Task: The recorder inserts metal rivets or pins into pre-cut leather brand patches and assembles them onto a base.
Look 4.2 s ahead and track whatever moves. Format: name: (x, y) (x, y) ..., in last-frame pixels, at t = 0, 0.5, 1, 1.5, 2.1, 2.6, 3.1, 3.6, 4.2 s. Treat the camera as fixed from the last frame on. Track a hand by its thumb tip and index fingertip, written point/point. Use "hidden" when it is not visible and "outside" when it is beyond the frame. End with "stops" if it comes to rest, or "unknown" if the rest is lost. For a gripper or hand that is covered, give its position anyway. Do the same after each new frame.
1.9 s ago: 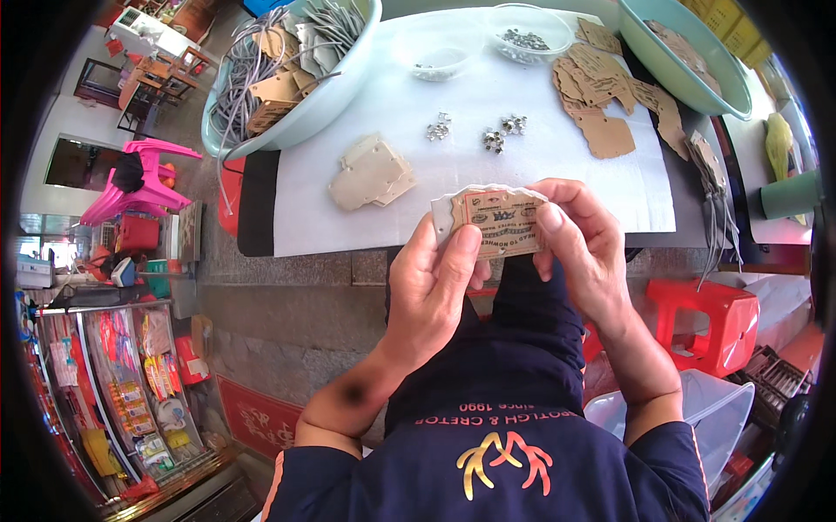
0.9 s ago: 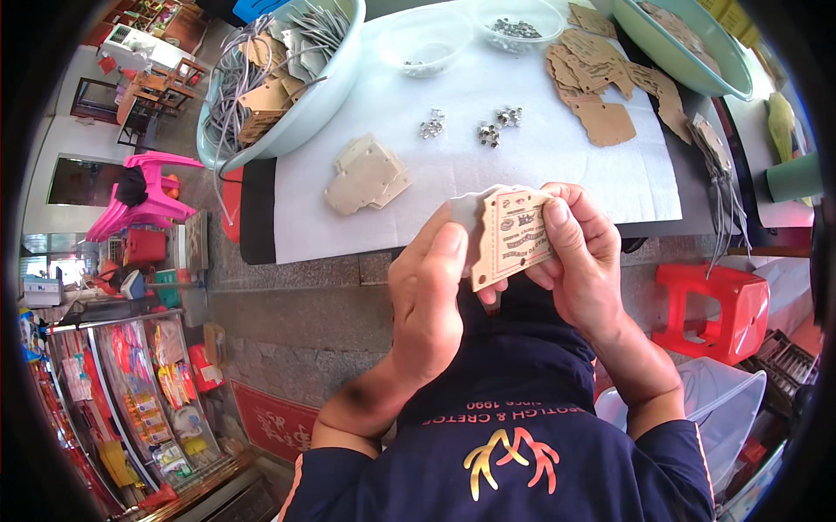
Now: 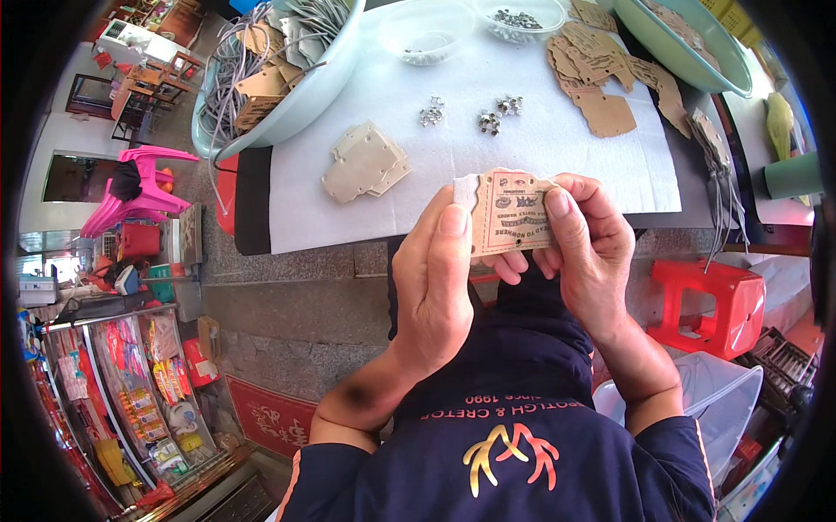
brown printed patch with grey backing: (506, 213) (501, 212) (448, 211) (437, 207) (438, 210) (449, 207) (467, 223) stops
left hand: (446, 205)/(511, 196) (466, 206)/(498, 187) (425, 215)/(443, 195) (410, 206)/(425, 191) (416, 213)/(432, 193) (423, 203)/(434, 186) (450, 218)/(456, 201) stops
right hand: (558, 194)/(541, 190) (544, 205)/(540, 193) (493, 199)/(489, 195) (455, 92)/(460, 85) (438, 90)/(449, 90) (430, 157)/(436, 169) (450, 178)/(465, 195) (456, 177)/(465, 194) (470, 192)/(463, 188)

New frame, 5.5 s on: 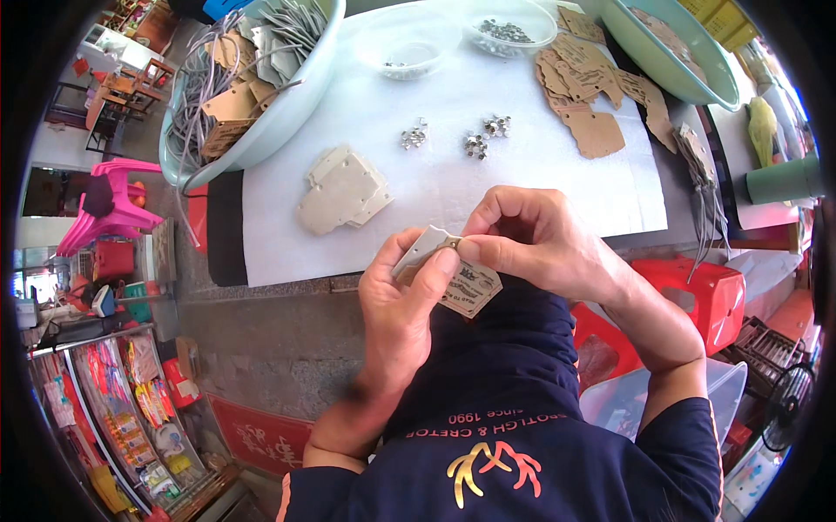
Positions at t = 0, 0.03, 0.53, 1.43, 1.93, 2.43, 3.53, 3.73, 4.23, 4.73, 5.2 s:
brown printed patch with grey backing: (457, 274) (455, 274) (439, 263) (428, 255) (428, 260) (430, 261) (427, 251) (427, 247) (423, 235) (417, 226) (412, 226)
small metal rivet pin: hidden hidden hidden (434, 136) hidden hidden hidden hidden hidden (446, 207) (437, 202)
left hand: (444, 258)/(439, 232) (440, 256)/(436, 229) (425, 247)/(420, 223) (408, 240)/(405, 213) (401, 239)/(393, 212) (412, 247)/(393, 210) (408, 239)/(394, 208) (410, 235)/(393, 205) (407, 228)/(406, 191) (403, 219)/(402, 193) (394, 218)/(388, 190)
right hand: (470, 245)/(472, 246) (469, 244)/(471, 244) (440, 106)/(441, 97) (449, 125)/(450, 118) (459, 231)/(464, 232) (463, 244)/(465, 244) (467, 240)/(457, 231) (473, 240)/(466, 233) (463, 220)/(451, 221) (451, 208)/(445, 204) (451, 211)/(446, 199)

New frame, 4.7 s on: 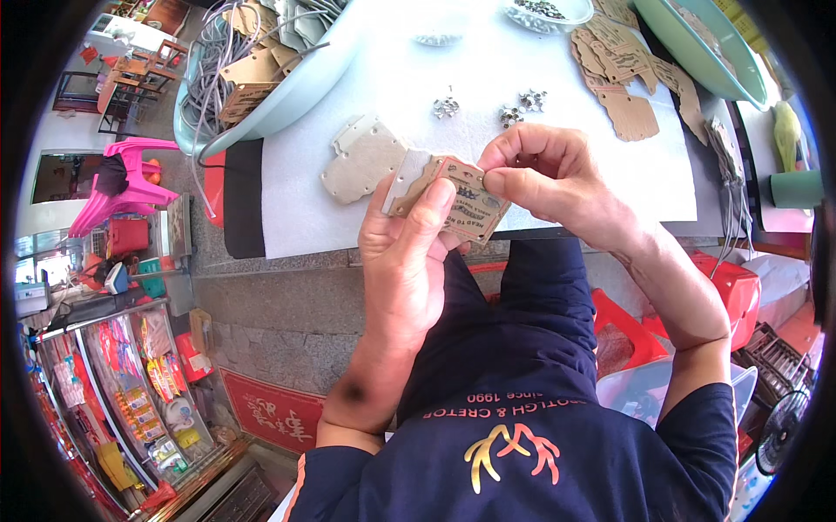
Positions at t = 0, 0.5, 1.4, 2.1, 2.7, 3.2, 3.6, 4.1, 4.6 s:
brown printed patch with grey backing: (451, 197) (445, 197) (444, 222) (450, 218) (452, 218) (452, 218) (455, 219) (454, 222) (481, 227)
left hand: (437, 189)/(436, 162) (427, 187)/(421, 158) (425, 206)/(414, 175) (441, 202)/(442, 181) (435, 201)/(441, 185) (437, 204)/(439, 182) (443, 203)/(445, 181) (436, 201)/(435, 178) (475, 208)/(473, 190)
right hand: (488, 180)/(480, 176) (488, 183)/(480, 171) (503, 186)/(489, 173) (545, 130)/(540, 118) (564, 138)/(563, 129) (537, 129)/(545, 125) (572, 157)/(574, 151) (602, 161)/(601, 153) (566, 158)/(567, 149)

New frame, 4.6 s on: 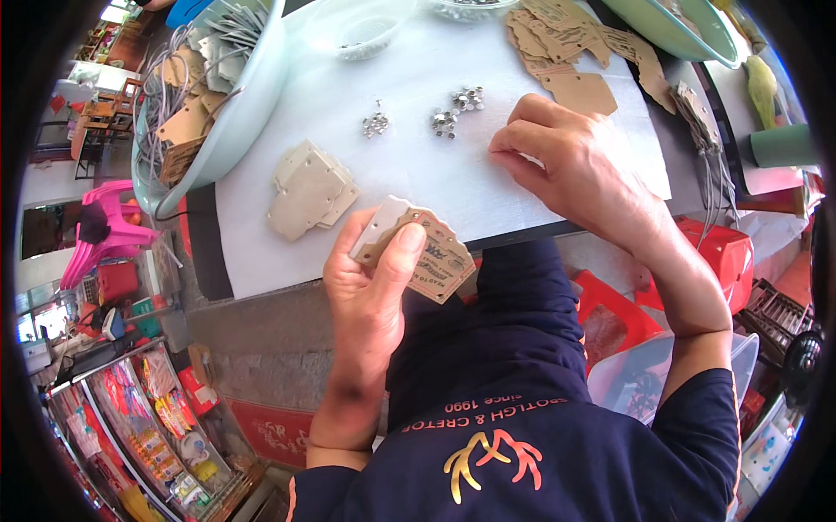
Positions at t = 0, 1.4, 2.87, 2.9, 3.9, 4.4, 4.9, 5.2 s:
brown printed patch with grey backing: (419, 249) (433, 241) (438, 242) (438, 242) (435, 240) (440, 245) (442, 242) (439, 237)
left hand: (409, 231)/(408, 211) (441, 228)/(430, 204) (455, 239)/(440, 212) stops
right hand: (510, 156)/(510, 146) (466, 218)/(470, 204) (470, 219)/(476, 210) (470, 219)/(477, 210) (469, 221)/(461, 203) (473, 220)/(470, 203) stops

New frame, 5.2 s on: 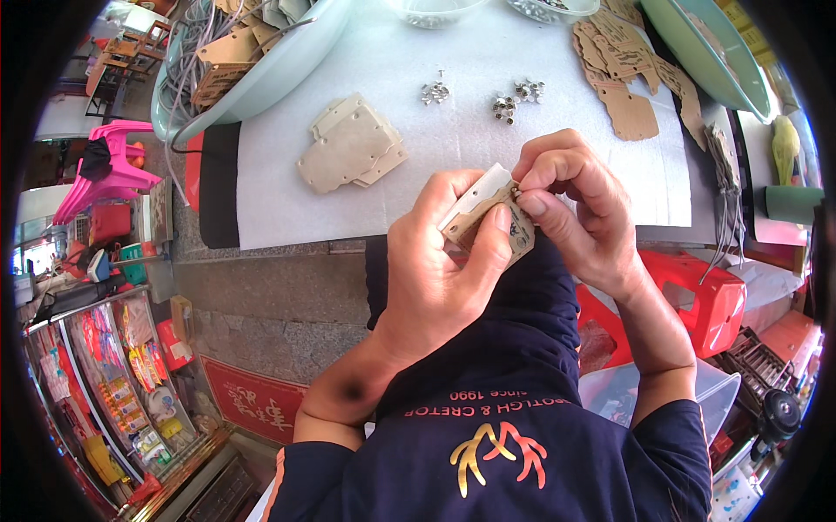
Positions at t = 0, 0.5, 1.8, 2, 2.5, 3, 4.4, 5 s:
brown printed patch with grey backing: (490, 215) (492, 213) (486, 217) (484, 216) (451, 207) (435, 210) (422, 217) (420, 213)
silver rivet cap: (516, 191) (518, 192) hidden hidden (458, 166) (442, 173) (419, 179) (413, 172)
left hand: (505, 214)/(496, 189) (507, 216)/(499, 188) (504, 219)/(490, 196) (505, 217)/(490, 194) (446, 190)/(432, 158) (462, 208)/(450, 166) (443, 217)/(433, 182) (437, 211)/(424, 174)
right hand: (523, 202)/(529, 186) (524, 200)/(530, 188) (521, 206)/(522, 194) (511, 204)/(515, 192) (514, 201)/(498, 203) (498, 223)/(491, 225) (520, 125)/(531, 119) (554, 149)/(553, 146)

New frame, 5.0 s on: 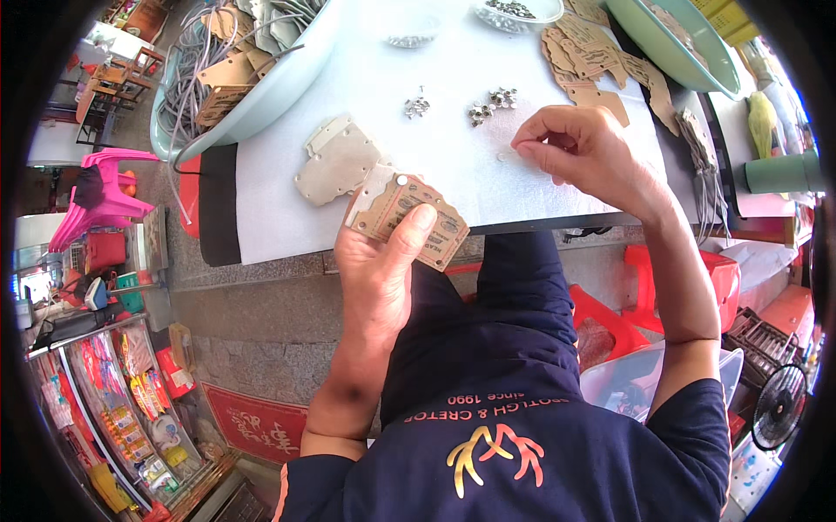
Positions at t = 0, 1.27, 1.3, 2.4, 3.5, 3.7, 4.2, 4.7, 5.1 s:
brown printed patch with grey backing: (410, 217) (427, 205) (427, 206) (436, 206) (444, 207) (436, 203) (425, 193) (387, 202) (375, 203)
silver rivet cap: (401, 180) (439, 171) (441, 172) (453, 177) (464, 182) (443, 170) (421, 151) (380, 170) (365, 175)
silver rivet cap: hidden (472, 195) (473, 196) (478, 197) (473, 194) (472, 194) (459, 176) (421, 187) (404, 188)
left hand: (425, 213)/(411, 181) (455, 205)/(427, 164) (457, 205)/(427, 164) (466, 208)/(440, 170) (473, 213)/(465, 182) (456, 201)/(446, 172) (439, 184)/(436, 161) (426, 223)/(415, 185) (409, 225)/(399, 189)
right hand: (530, 149)/(529, 147) (491, 204)/(496, 198) (491, 205)/(496, 198) (491, 206)/(495, 200) (492, 204)/(497, 191) (486, 195)/(482, 190) (487, 196)/(481, 208) (456, 205)/(453, 213) (451, 106)/(449, 102)

